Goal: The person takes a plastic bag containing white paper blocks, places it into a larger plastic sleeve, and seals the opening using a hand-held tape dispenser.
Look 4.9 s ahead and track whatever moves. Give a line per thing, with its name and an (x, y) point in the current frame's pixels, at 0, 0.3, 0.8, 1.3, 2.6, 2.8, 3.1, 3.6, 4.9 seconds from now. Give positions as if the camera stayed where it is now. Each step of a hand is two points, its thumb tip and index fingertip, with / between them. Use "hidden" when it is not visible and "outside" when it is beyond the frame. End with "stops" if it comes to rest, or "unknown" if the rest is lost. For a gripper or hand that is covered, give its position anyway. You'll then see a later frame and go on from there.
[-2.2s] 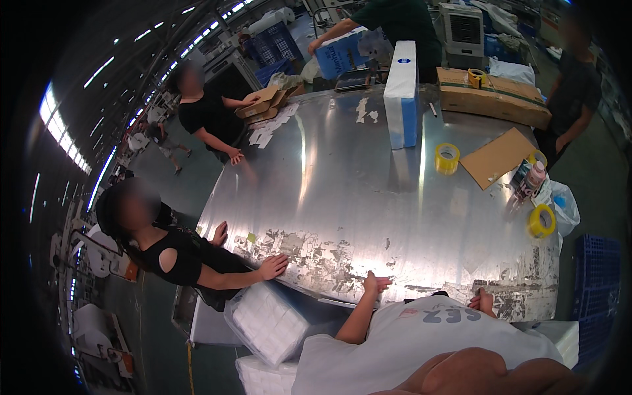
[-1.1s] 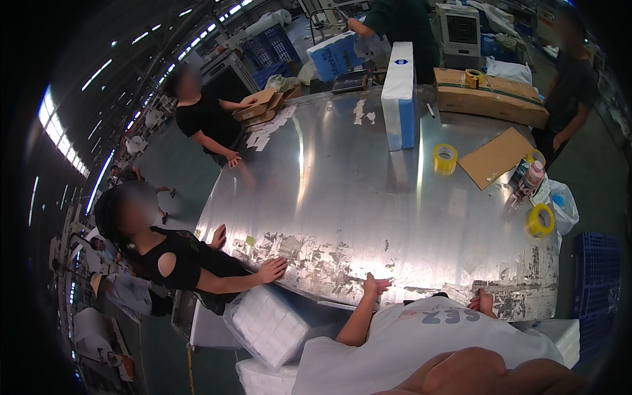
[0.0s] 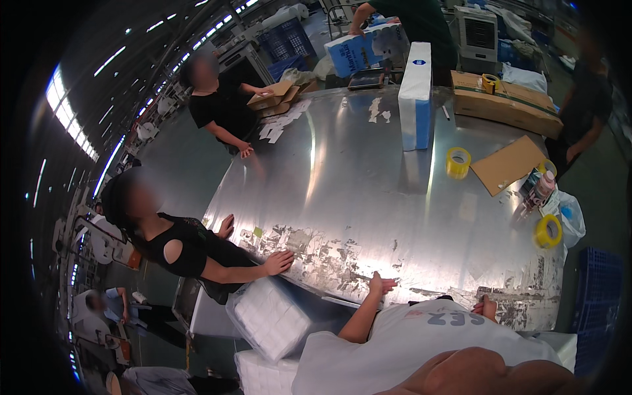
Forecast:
blue and white tissue pack: (362, 50) (362, 50) (362, 50) (362, 50) (375, 132) (371, 148) (359, 167) (354, 172) (354, 172)
left hand: (376, 271)/(393, 281) (376, 271)/(393, 281) (376, 271)/(393, 281) (376, 271)/(393, 281) (369, 169)/(348, 146) (355, 203)/(336, 174) (334, 238)/(314, 208) (400, 276)/(398, 294) (395, 274)/(399, 297)
right hand: (488, 294)/(477, 307) (487, 294)/(477, 308) (487, 294)/(477, 308) (487, 294)/(477, 308) (484, 293)/(475, 307) (484, 295)/(473, 307) (506, 286)/(510, 283) (506, 282)/(516, 274) unknown

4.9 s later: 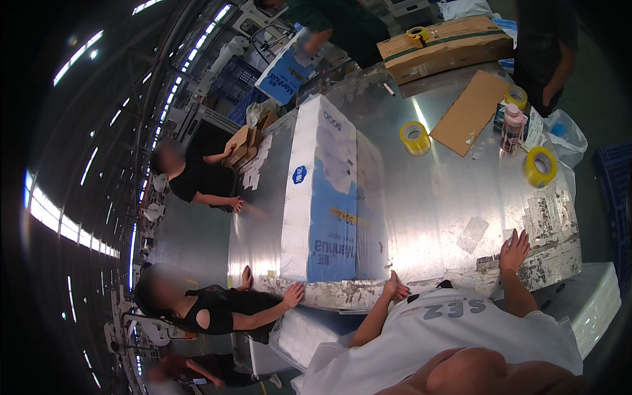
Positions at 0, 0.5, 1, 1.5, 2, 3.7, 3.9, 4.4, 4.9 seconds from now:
left hand: (394, 271)/(407, 290) (395, 270)/(406, 291) (396, 270)/(408, 290) (396, 270)/(408, 289) (396, 267)/(409, 286) (397, 272)/(410, 286) (400, 278)/(412, 285) (388, 337)/(390, 337) outside

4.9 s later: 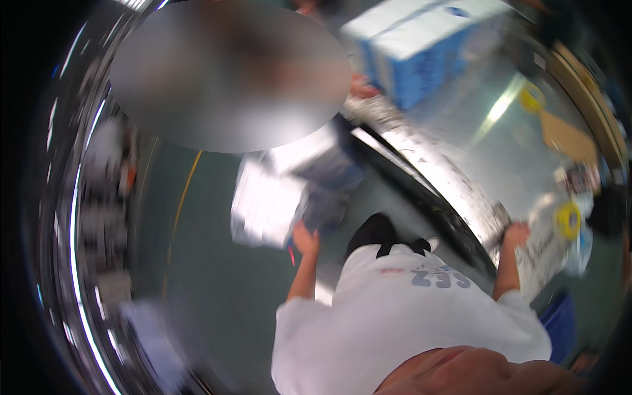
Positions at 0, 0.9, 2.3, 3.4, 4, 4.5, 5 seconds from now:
sealed tissue bundle with blue sides: (323, 293) (353, 359) (333, 322) (333, 325) (335, 324) (344, 338) (341, 365)
left hand: (315, 231)/(300, 221) (315, 219)/(310, 217) (402, 298)/(404, 296) (391, 226)/(392, 221) (385, 232)/(385, 228) (384, 236)/(381, 235) (363, 246)/(363, 246)
right hand: (517, 221)/(525, 223) (369, 315)/(381, 322) (298, 309)/(290, 315) (301, 314)/(296, 310) (304, 319)/(299, 315) (315, 344)/(310, 342) (327, 377)/(320, 376)

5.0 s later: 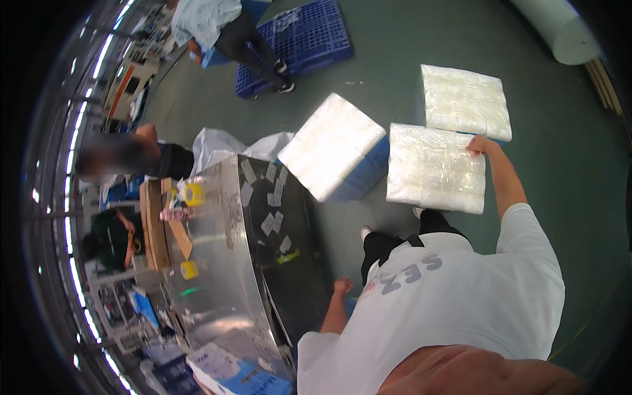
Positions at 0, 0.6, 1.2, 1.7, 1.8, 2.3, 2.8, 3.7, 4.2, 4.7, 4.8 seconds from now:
sealed tissue bundle with blue sides: (436, 168) (417, 169) (403, 149) (403, 149) (403, 149) hidden hidden hidden hidden hidden hidden
tissue bundle in open clear bag: hidden (383, 359) (385, 361) (379, 357) (379, 358) (375, 359) (379, 355) (372, 337) (351, 295) (306, 217) (290, 204)
left hand: (348, 277)/(350, 276) (402, 298)/(398, 298) (360, 332)/(360, 339) (362, 324)/(369, 325) (365, 324)/(371, 326) (367, 324)/(372, 327) (371, 324)/(377, 326) (349, 298)/(361, 296) (324, 254)/(329, 252) (286, 164)/(290, 162) (279, 151)/(285, 147)
right hand: (467, 152)/(475, 156) (424, 141)/(420, 130) (359, 225)/(352, 221) (346, 207)/(349, 206) (340, 204)/(344, 205) (321, 198)/(329, 200) (315, 184)/(318, 189) (292, 160)/(297, 163) (298, 126)/(303, 130) (277, 153)/(290, 154) (273, 160)/(287, 159)

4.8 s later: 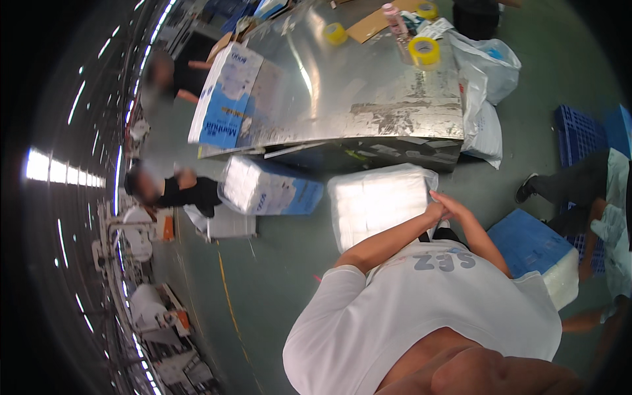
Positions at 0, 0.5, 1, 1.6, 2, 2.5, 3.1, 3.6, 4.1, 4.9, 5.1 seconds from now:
tissue bundle in open clear bag: (380, 205) (391, 199) (397, 196) (380, 200) (389, 201) (410, 200) (394, 198) (440, 195) (385, 190) (382, 189) (397, 186)
tissue bundle in open clear bag: (254, 186) (254, 186) (254, 186) (245, 187) (243, 188) (254, 199) (307, 226) (317, 232) (289, 239) stops
left hand: (444, 202)/(446, 209) (411, 205)/(414, 205) (282, 205)/(277, 203) (267, 198)/(265, 202) (268, 205)/(268, 205) (294, 206)/(293, 203) (353, 234)/(349, 234) (366, 236)/(360, 237) (352, 216)/(348, 226) (362, 221)/(357, 224) (377, 223)/(370, 225)
right hand: (433, 196)/(436, 202) (464, 197)/(466, 204) (474, 181)/(482, 179) (466, 241)/(471, 244) (446, 238)/(450, 246) (450, 246)/(450, 251) (492, 212)/(487, 217) (471, 206)/(494, 204) (413, 217)/(421, 207) (411, 220)/(419, 222) (419, 220)/(427, 222)

